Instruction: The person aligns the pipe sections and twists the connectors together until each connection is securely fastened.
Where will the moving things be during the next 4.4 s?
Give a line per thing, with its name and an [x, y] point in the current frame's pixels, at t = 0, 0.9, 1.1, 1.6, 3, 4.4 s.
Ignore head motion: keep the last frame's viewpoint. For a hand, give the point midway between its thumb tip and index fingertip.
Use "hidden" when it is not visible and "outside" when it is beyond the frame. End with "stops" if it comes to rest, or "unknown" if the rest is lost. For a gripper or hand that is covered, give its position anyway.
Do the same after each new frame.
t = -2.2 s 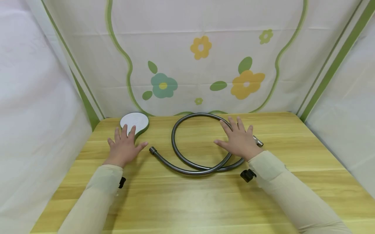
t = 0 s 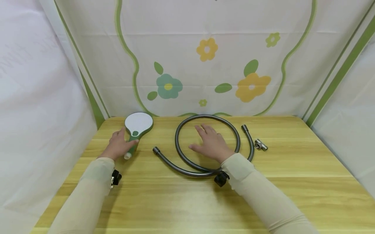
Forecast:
right hand: [192, 136] [179, 136] [176, 136] [169, 138] unknown

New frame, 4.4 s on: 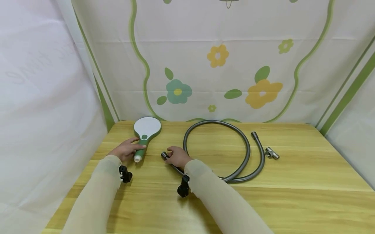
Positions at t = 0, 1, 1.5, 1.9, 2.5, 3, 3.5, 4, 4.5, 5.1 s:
green and white shower head: [145, 134] [145, 134] [145, 133] [142, 130] [143, 125] [144, 121] [146, 119] [148, 118] [149, 117] [150, 116]
left hand: [140, 143] [140, 144] [140, 144] [140, 141] [143, 137] [145, 134] [148, 132] [149, 131] [152, 130] [156, 129]
right hand: [165, 157] [164, 159] [165, 159] [165, 158] [164, 157] [165, 155] [168, 155] [168, 155] [171, 156] [172, 155]

